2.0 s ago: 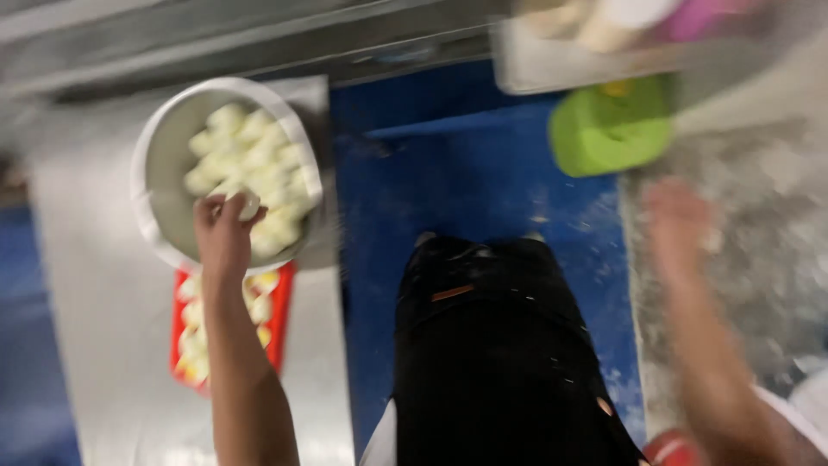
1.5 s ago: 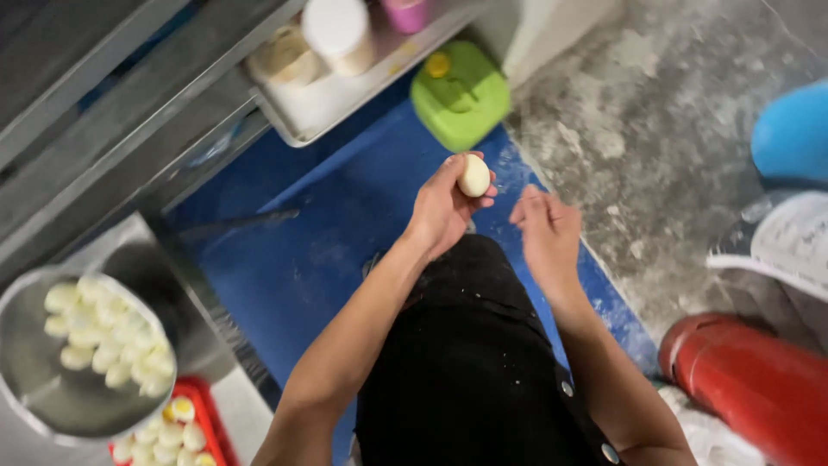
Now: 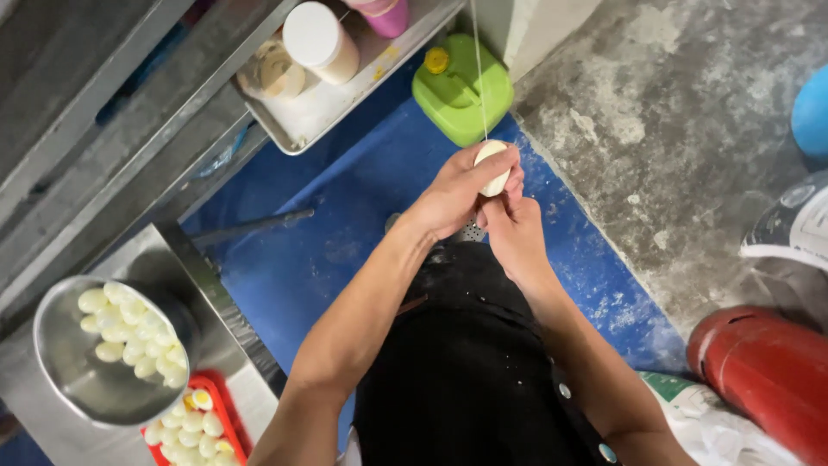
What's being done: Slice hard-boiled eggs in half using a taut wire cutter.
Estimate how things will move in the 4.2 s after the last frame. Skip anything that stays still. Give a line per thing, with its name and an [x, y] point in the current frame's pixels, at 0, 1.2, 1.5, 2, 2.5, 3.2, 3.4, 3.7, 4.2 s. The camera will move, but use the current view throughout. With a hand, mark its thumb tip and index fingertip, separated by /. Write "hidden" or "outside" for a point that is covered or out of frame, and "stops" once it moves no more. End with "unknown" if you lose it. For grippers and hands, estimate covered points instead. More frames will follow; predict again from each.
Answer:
peeled boiled egg: [492, 168] outside hidden hidden hidden hidden hidden hidden hidden
peeled boiled egg: hidden hidden hidden [122, 343] [95, 363] [438, 198] [480, 198] [488, 185] [474, 193]
thin white cutting wire: [480, 75] hidden hidden hidden hidden hidden [466, 119] [472, 106] [470, 102]
left hand: [506, 151]/[509, 168] outside [125, 376]/[114, 375] [144, 324]/[124, 336] [98, 347]/[86, 359] [423, 183]/[438, 177] [464, 180]/[486, 176] [472, 169]/[496, 173] [452, 152]/[490, 180]

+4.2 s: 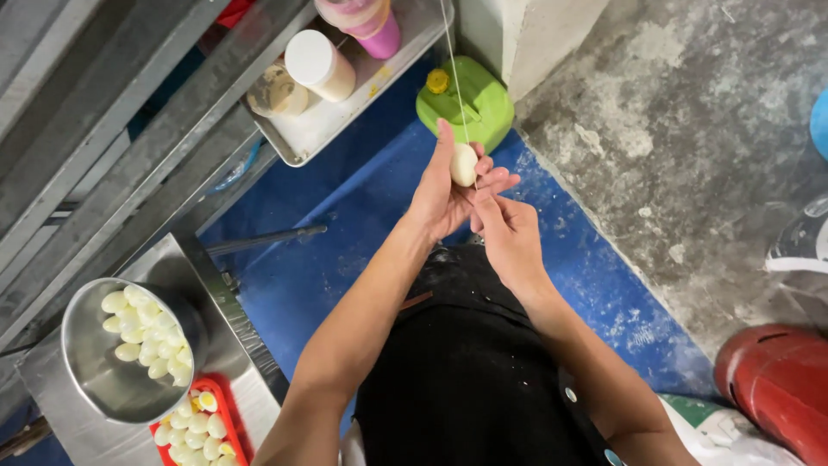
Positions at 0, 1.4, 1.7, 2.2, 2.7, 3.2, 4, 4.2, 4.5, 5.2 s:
peeled boiled egg: [463, 164] [184, 461] hidden hidden hidden hidden hidden hidden hidden hidden
peeled boiled egg: hidden hidden hidden hidden [171, 305] [407, 197] [482, 166] [469, 174] [473, 176] [387, 223]
thin white cutting wire: [455, 75] hidden hidden hidden hidden [460, 129] [464, 82] [465, 88] [464, 86] hidden
left hand: [440, 124]/[478, 151] [201, 441]/[193, 449] [164, 455]/[155, 462] [190, 338]/[176, 331] [188, 304]/[170, 298] [428, 206]/[395, 166] [466, 152]/[492, 154] [455, 153]/[486, 159] [460, 143]/[485, 165] [382, 205]/[396, 196]
right hand: [483, 194]/[474, 224] [391, 128]/[393, 139] [422, 123]/[423, 133] [436, 169]/[433, 178] [451, 202]/[446, 220] [473, 205]/[465, 233] [496, 207]/[492, 233] [498, 209]/[495, 237] [491, 218]/[486, 248] [423, 216]/[424, 239]

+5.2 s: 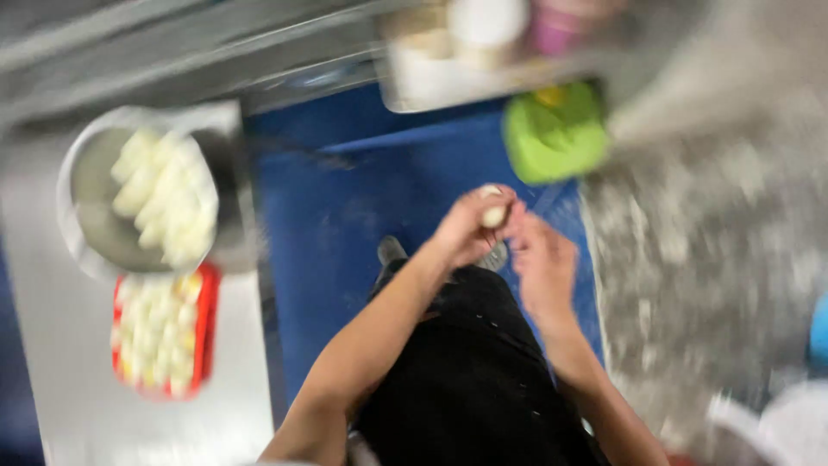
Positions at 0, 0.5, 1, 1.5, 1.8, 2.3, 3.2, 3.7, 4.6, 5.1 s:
peeled boiled egg: [492, 207] [186, 294] hidden hidden hidden hidden hidden hidden hidden hidden
peeled boiled egg: hidden hidden hidden hidden hidden [174, 198] [575, 226] [599, 227] [581, 234] [280, 256]
steel mixing bowl: [140, 194] [140, 194] [140, 194] [169, 195] [142, 193] stops
left hand: [500, 189]/[514, 187] [197, 284]/[174, 285] [144, 259]/[128, 251] [143, 243]/[120, 231] [128, 252]/[89, 236] [196, 215]/[182, 197] [570, 211]/[588, 216] [597, 208]/[613, 217] [602, 223]/[611, 231] [270, 257]/[280, 242]
right hand: [534, 221]/[519, 241] [500, 142]/[499, 153] [550, 172]/[549, 176] [552, 194]/[545, 194] [539, 199]/[528, 204] [554, 209]/[546, 207] [586, 259]/[560, 266] [588, 258]/[568, 273] [561, 253]/[554, 255] [523, 166]/[522, 185]

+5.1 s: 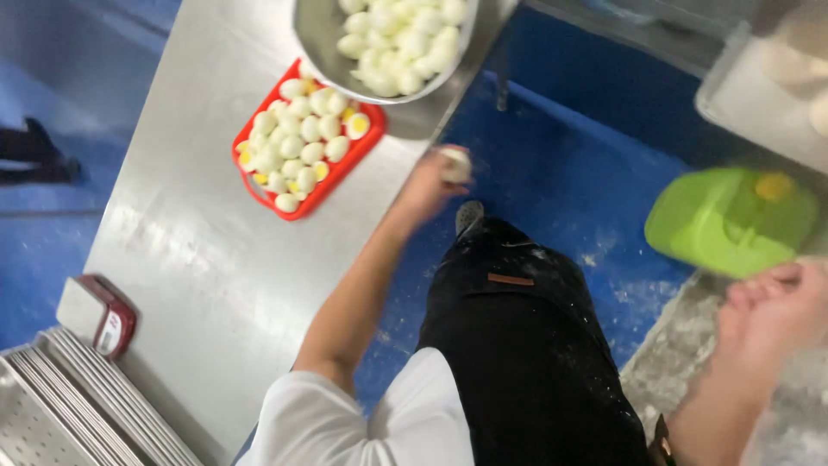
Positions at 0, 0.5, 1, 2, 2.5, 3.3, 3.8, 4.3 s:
peeled boiled egg: hidden hidden hidden outside outside outside [372, 145] [296, 94]
left hand: [446, 158]/[463, 151] [308, 88]/[296, 67] [445, 49]/[434, 30] outside outside outside [386, 144]/[367, 129] [301, 97]/[276, 88]

